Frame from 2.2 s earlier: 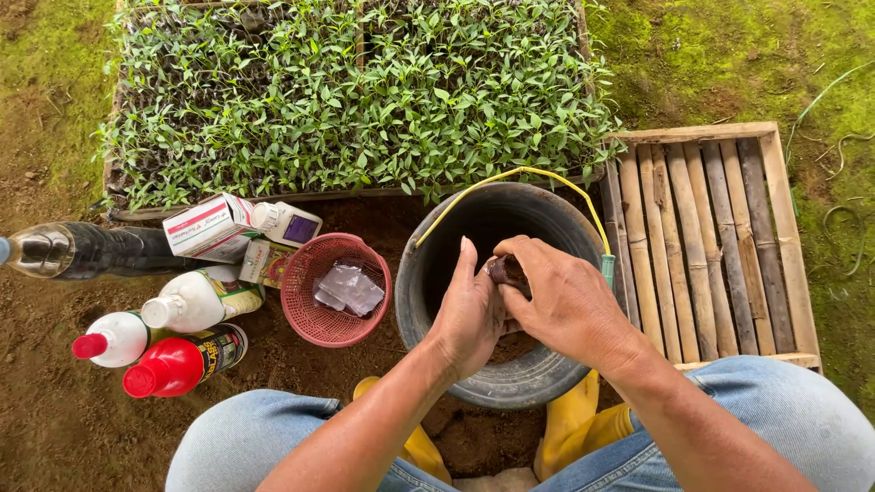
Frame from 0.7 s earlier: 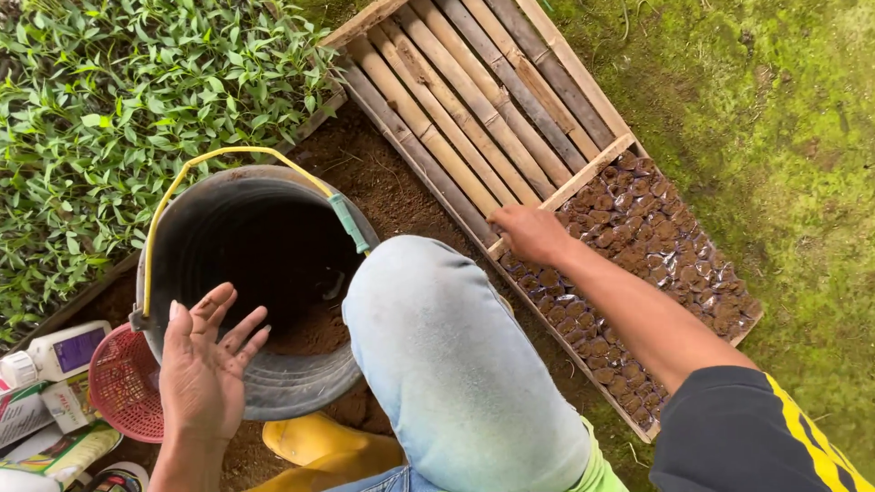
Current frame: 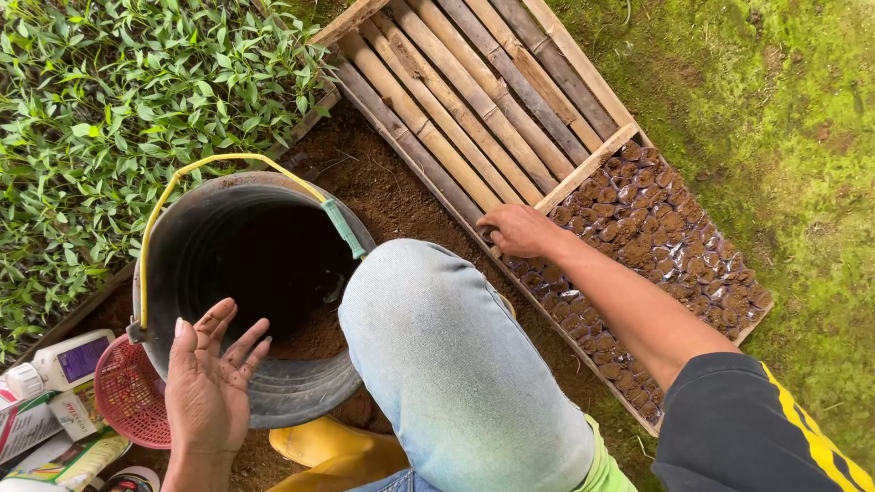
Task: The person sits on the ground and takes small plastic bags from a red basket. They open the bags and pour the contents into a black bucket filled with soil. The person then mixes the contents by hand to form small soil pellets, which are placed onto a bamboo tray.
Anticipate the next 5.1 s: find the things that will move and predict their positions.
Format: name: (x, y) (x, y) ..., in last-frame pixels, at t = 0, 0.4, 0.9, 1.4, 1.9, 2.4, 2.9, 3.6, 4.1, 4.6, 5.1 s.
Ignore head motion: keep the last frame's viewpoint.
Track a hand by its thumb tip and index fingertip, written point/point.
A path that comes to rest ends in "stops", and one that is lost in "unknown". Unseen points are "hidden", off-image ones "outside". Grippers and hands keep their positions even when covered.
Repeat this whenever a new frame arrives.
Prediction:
small clear plastic bag: (332, 288) (332, 288) (332, 288) (332, 288) (332, 288) hidden hidden (234, 295) (204, 303) (178, 297) (185, 317)
left hand: (177, 324)/(228, 302) (179, 323)/(231, 302) (175, 325)/(228, 301) (171, 327)/(224, 303) (250, 352)/(226, 299) (210, 357)/(182, 317) (165, 366)/(143, 333) (221, 313)/(226, 296) (217, 296)/(234, 297) (192, 306)/(203, 299) (175, 311)/(183, 293)
right hand: (494, 234)/(477, 223) (497, 238)/(478, 233) (494, 234)/(480, 230) (505, 222)/(478, 210) (364, 157)/(314, 81) (336, 275)/(353, 270) (340, 274)/(359, 262) (250, 280)/(249, 277) (233, 292)/(210, 289) (197, 268)/(213, 269) (187, 285)/(202, 306)

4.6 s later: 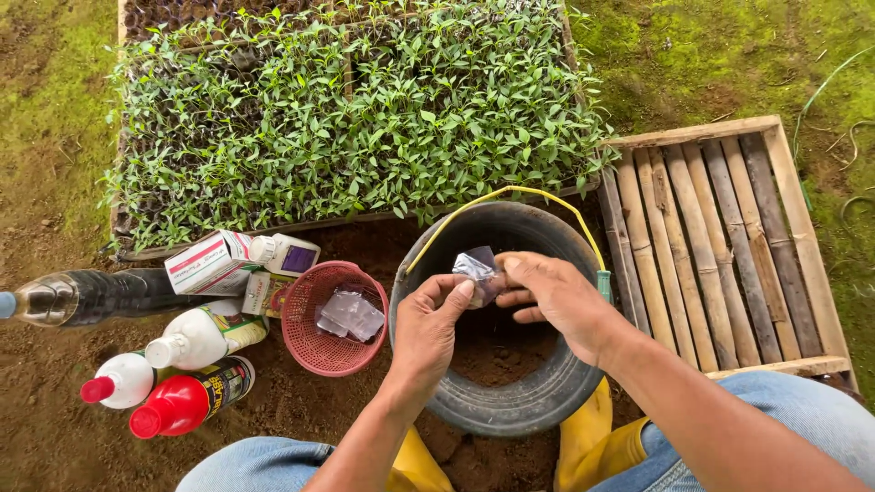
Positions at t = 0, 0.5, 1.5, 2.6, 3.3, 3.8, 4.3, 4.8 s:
small clear plastic bag: (477, 272) (482, 290) (507, 303) (482, 303) (474, 302) (485, 293) (484, 290) (468, 274)
left hand: (471, 283)/(476, 282) (474, 281)/(472, 270) (467, 300)/(454, 272) (473, 272)/(483, 299) (463, 271)/(468, 304) (476, 279)/(481, 291) (466, 272)/(470, 287) (459, 267)/(461, 280)
right hand: (507, 261)/(491, 264) (489, 268)/(480, 287) (512, 261)/(511, 272) (486, 266)/(495, 301) (479, 276)/(478, 299) (479, 278)/(485, 303) (483, 283)/(480, 302) (475, 278)/(477, 281)

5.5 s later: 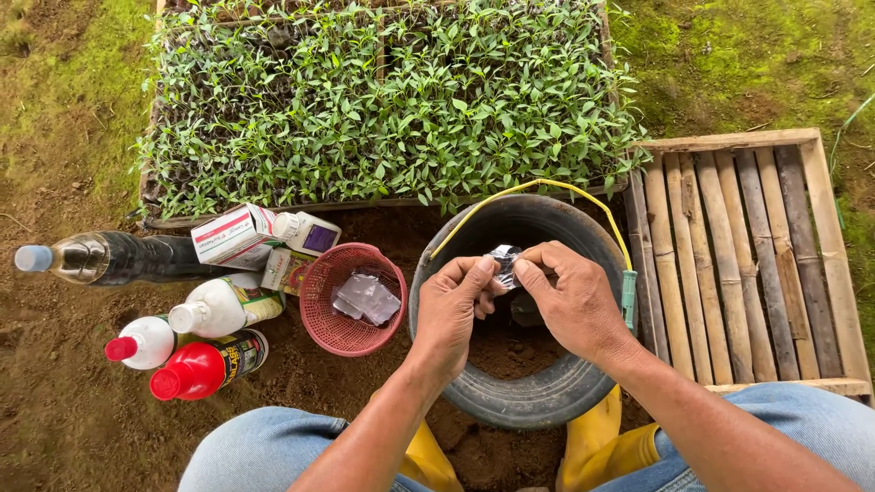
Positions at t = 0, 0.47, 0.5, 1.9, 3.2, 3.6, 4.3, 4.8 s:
small clear plastic bag: (503, 267) (503, 267) (502, 266) (487, 231) (523, 302) (522, 306) (514, 304) (521, 305)
left hand: (490, 259)/(497, 267) (494, 259)/(501, 267) (493, 258)/(500, 266) (419, 227)/(477, 227) (522, 342)/(529, 315) stops
right hand: (523, 254)/(518, 272) (522, 257)/(515, 267) (522, 257)/(515, 267) (477, 320)/(488, 301) (570, 218)/(552, 251) (567, 222)/(555, 266) (564, 238)/(554, 280) (558, 247)/(548, 284)

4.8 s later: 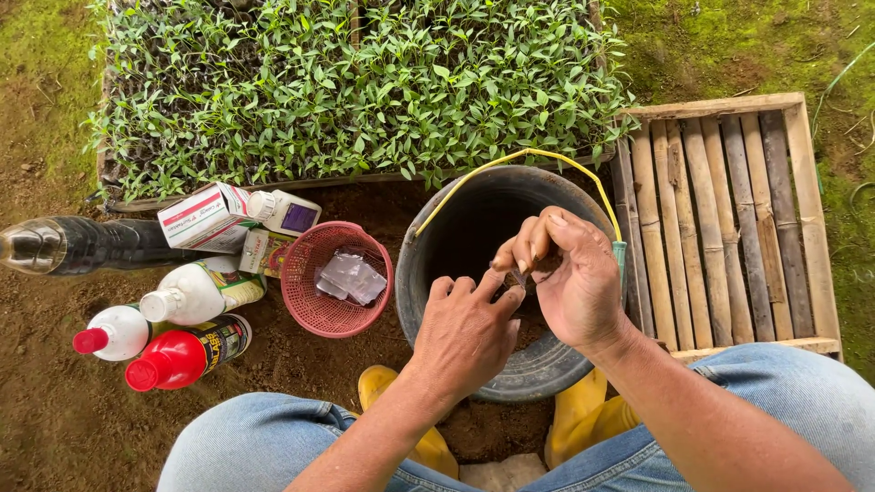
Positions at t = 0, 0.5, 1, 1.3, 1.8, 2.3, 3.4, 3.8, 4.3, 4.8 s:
small clear plastic bag: (511, 280) (481, 242) (450, 225) (452, 230) (479, 256) (478, 253) (477, 249) (478, 249) (479, 250) (484, 261)
left hand: (516, 322)/(517, 296) (493, 290)/(492, 262) (464, 270)/(463, 233) (464, 274)/(463, 241) (485, 299)/(488, 274) (486, 296)/(486, 270) (481, 292)/(483, 267) (483, 295)/(484, 269) (483, 296)/(484, 268) (491, 303)/(491, 273)
right hand: (551, 219)/(540, 258) (510, 248)/(500, 240) (499, 338)/(494, 325) (493, 328)/(493, 323) (515, 229)/(500, 226) (505, 242)/(492, 229) (516, 233)/(498, 219) (511, 229)/(494, 219) (503, 229)/(494, 227) (490, 247)/(482, 250)

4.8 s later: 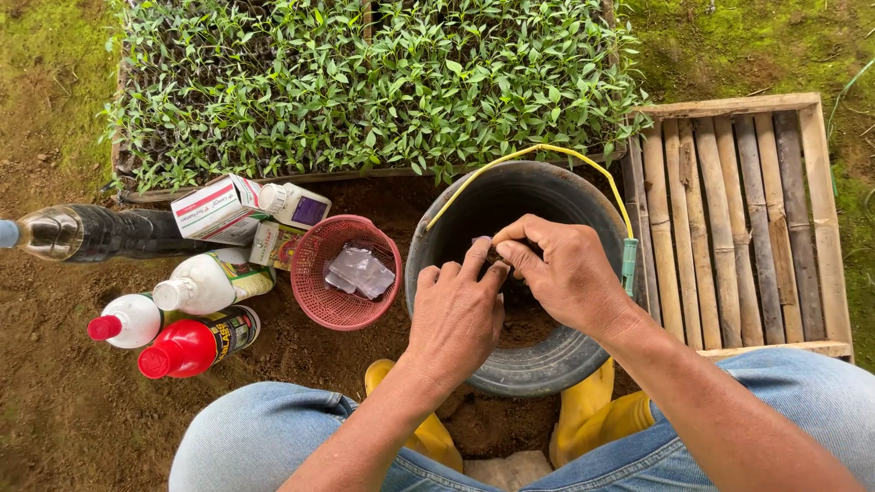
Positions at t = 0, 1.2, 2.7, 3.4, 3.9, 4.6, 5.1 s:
small clear plastic bag: (494, 256) (496, 251) (510, 255) (525, 253) (519, 252) (511, 248) (506, 250)
left hand: (500, 298)/(500, 269) (501, 299)/(504, 270) (487, 263)/(505, 235) (505, 233)/(529, 250) (506, 233)/(531, 254) (487, 227)/(516, 247) (488, 220)/(518, 248)
right hand: (501, 242)/(492, 244) (523, 237)/(495, 211) (515, 224)/(489, 238) (538, 231)/(511, 232) (540, 234)/(511, 231) (554, 259)/(525, 254) (537, 258)/(508, 239)

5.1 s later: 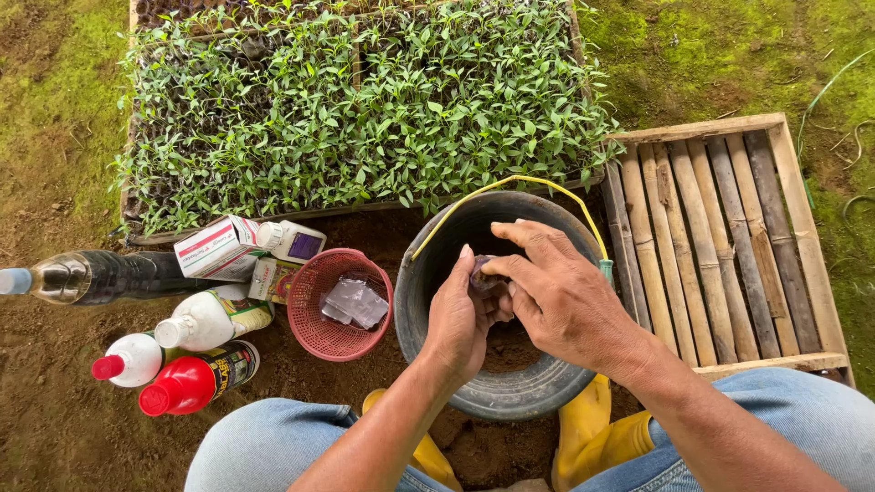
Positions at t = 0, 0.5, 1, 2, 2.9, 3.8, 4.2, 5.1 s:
small clear plastic bag: (485, 276) (486, 275) (479, 283) (427, 274) (433, 281) (445, 279) (466, 284) (507, 314)
left hand: (470, 249)/(499, 273) (466, 249)/(507, 264) (461, 245)/(498, 269) (398, 239)/(447, 260) (407, 246)/(454, 267) (422, 245)/(465, 265) (447, 251)/(487, 272) (501, 276)/(519, 307)
right hand: (513, 282)/(484, 266) (485, 285)/(479, 282) (478, 292)/(474, 284) (488, 352)/(474, 342) (498, 353)/(508, 351) (530, 240)/(519, 261) (554, 226)/(533, 233) (550, 220)/(547, 288)

